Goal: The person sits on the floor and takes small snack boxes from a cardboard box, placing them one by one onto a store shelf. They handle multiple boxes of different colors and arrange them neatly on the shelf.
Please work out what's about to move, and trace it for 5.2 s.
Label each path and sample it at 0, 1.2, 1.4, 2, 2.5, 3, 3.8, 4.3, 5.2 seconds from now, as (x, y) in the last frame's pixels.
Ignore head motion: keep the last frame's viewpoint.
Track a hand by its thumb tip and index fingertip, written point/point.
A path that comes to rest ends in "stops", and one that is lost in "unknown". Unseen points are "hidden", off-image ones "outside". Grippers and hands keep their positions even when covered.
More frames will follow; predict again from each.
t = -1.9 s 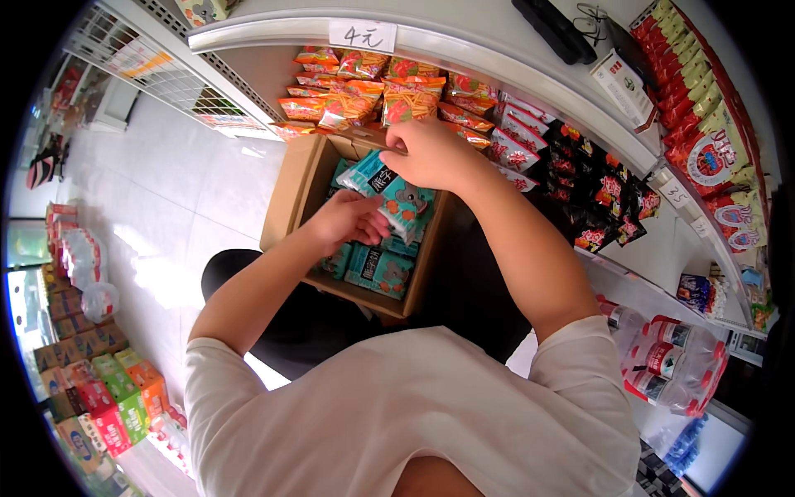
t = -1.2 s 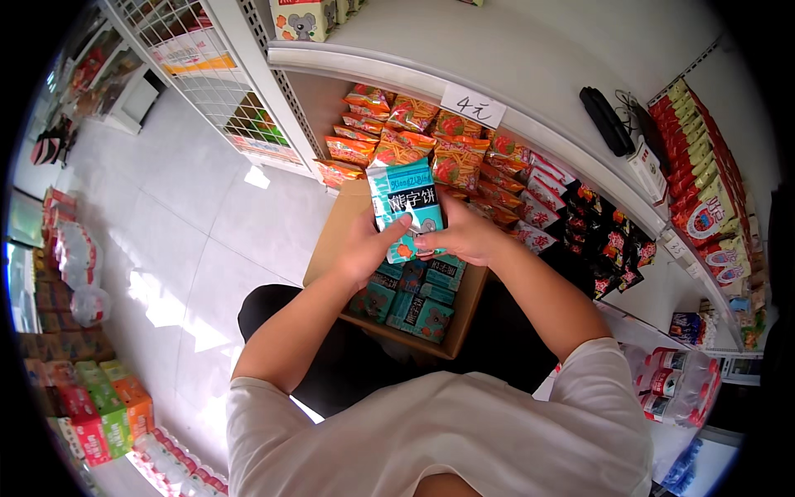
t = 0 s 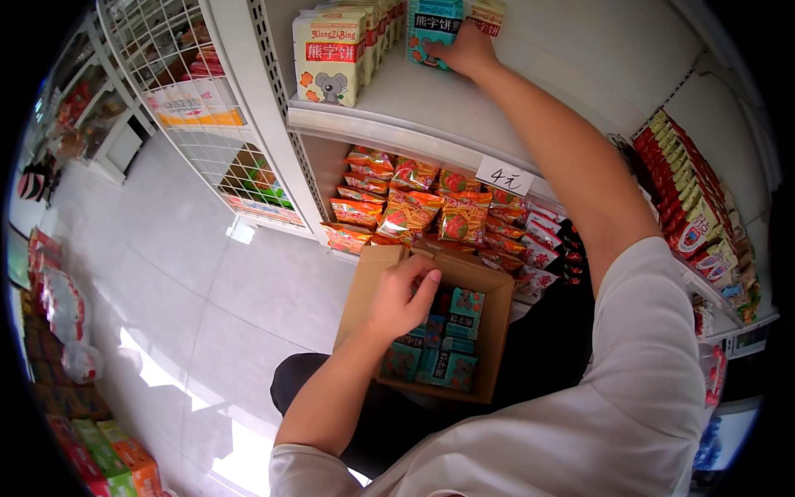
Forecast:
teal koala biscuit pack: (426, 287) (426, 287) (426, 287) (426, 287) (426, 287) (429, 290) (480, 292) (472, 267) (476, 285)
cream koala biscuit pack: (484, 19) (484, 19) (476, 25) (478, 35) hidden hidden hidden hidden (480, 35)
left hand: (435, 273)/(432, 273) (433, 268)/(433, 268) (430, 271)/(428, 270) (439, 285)/(437, 286) (455, 310)/(447, 305) (450, 324)/(441, 321) (480, 320)/(481, 323) (455, 282)/(443, 269) (387, 263)/(417, 256)
right hand: (422, 50)/(445, 36) (431, 43)/(435, 42) (445, 49)/(451, 49) (472, 75)/(472, 66) (514, 237)/(511, 234) (501, 252)/(501, 252) (502, 261)/(499, 270) (517, 272)/(499, 252) (497, 319)/(467, 280)

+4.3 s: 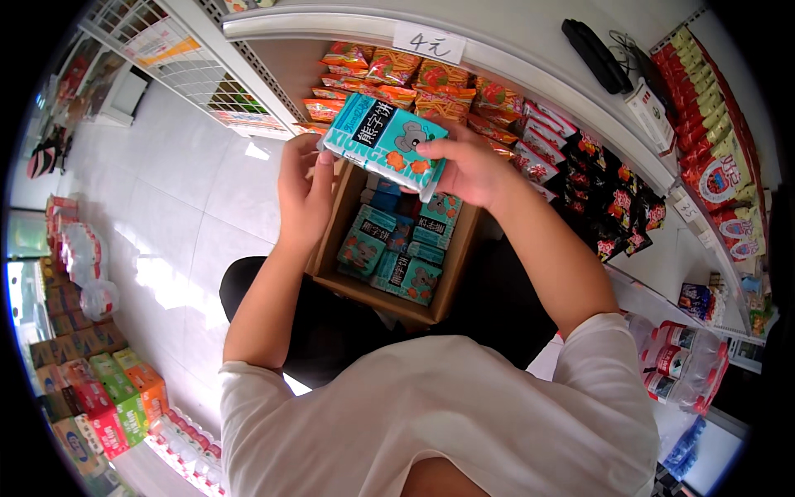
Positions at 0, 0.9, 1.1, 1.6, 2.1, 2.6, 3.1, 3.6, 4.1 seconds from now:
teal koala biscuit pack: (384, 144) (263, 144) outside outside outside outside stops
teal koala biscuit pack: (366, 240) (366, 240) (366, 240) (366, 240) (366, 240) (366, 240) (366, 240) (366, 240) (371, 259)
left hand: (327, 151)/(325, 139) (253, 134)/(294, 126) (272, 134)/(297, 134) (300, 135)/(305, 136) (306, 130)/(308, 130) (332, 160)/(333, 156) (343, 212)/(346, 209) (381, 226)/(386, 212) (379, 233)/(380, 224)
right hand: (418, 145)/(411, 125) (301, 178)/(296, 137) outside outside outside outside (567, 474)/(552, 447) (683, 422)/(686, 400) (686, 436)/(697, 409)

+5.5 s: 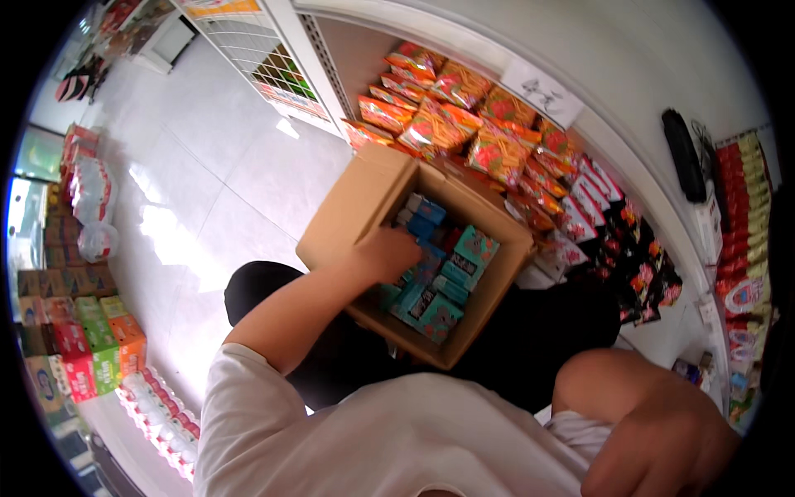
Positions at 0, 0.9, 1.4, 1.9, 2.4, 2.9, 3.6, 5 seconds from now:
teal koala biscuit pack: (397, 281) (406, 287) (430, 247) (426, 210) (472, 99) outside outside hidden
teal koala biscuit pack: (427, 311) (427, 311) (427, 311) (427, 311) (427, 311) (427, 311) (427, 311) (444, 318)
left hand: (391, 273)/(403, 263) (405, 282)/(400, 258) (410, 227)/(410, 202) (408, 177)/(406, 163) (315, 144)/(357, 131) (374, 173)/(381, 174) (384, 180)/(383, 179) (442, 315)/(451, 291)

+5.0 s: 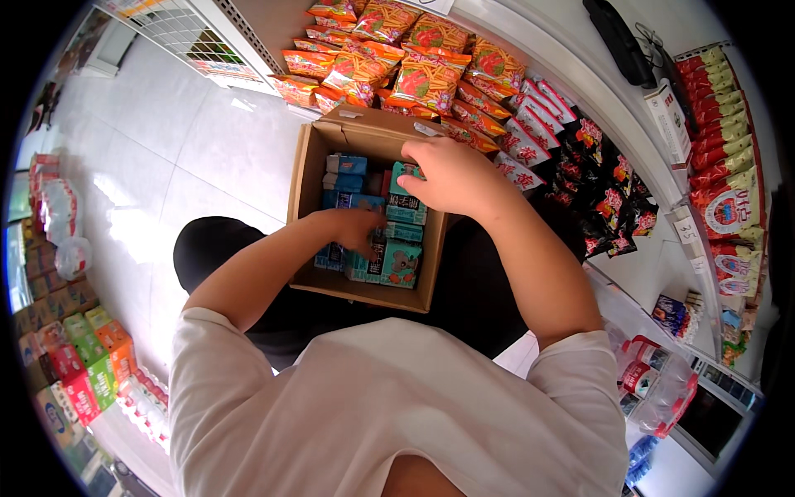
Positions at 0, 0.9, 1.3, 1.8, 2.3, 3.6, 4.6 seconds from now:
teal koala biscuit pack: (383, 261) (349, 187) (320, 186) hidden outside hidden hidden
left hand: (372, 255)/(382, 230) (314, 135)/(322, 124) (266, 120)/(283, 124) (185, 116)/(214, 122) (209, 116)/(221, 126) (352, 185)/(353, 182) (425, 216)/(407, 190)
right hand: (405, 182)/(415, 163) (345, 208)/(348, 188) (288, 219)/(293, 195) unknown

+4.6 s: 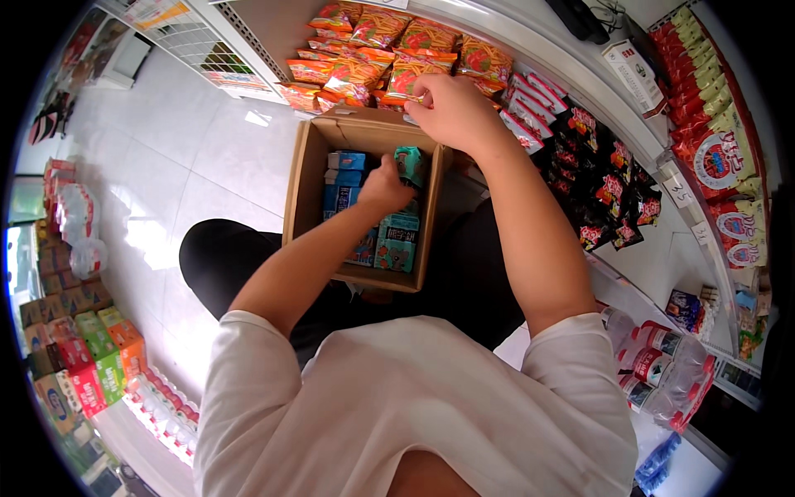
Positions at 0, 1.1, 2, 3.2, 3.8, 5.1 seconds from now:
teal koala biscuit pack: (409, 175) (289, 140) outside hidden hidden hidden
teal koala biscuit pack: (397, 242) (397, 242) (397, 242) (397, 242) (396, 240) (343, 159)
left hand: (412, 191)/(394, 168) (242, 107)/(244, 93) (198, 97)/(205, 86) (333, 162)/(335, 156) (385, 227)/(397, 205) (293, 133)/(302, 137)
right hand: (409, 106)/(418, 94) (245, 153)/(254, 130) outside (323, 96)/(326, 88) (372, 139)/(375, 125) (317, 116)/(302, 153)

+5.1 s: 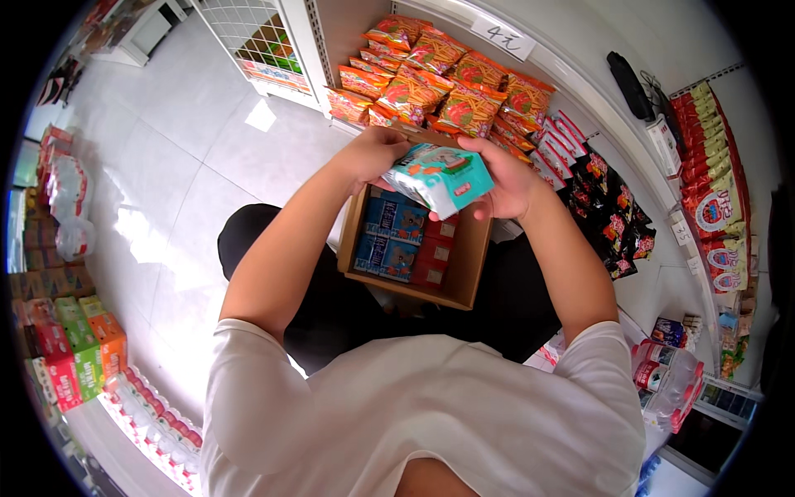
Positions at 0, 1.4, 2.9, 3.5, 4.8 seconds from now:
teal koala biscuit pack: (439, 178) outside outside stops
blue koala biscuit pack: (395, 220) (395, 220) (401, 225) (405, 225) outside
left hand: (410, 144)/(412, 149) (345, 115)/(338, 112) (433, 220)/(439, 206) (423, 236)/(430, 214) (416, 125)/(412, 124)
right hand: (462, 136)/(429, 166) outside (480, 183)/(481, 169) (466, 228)/(467, 212) outside

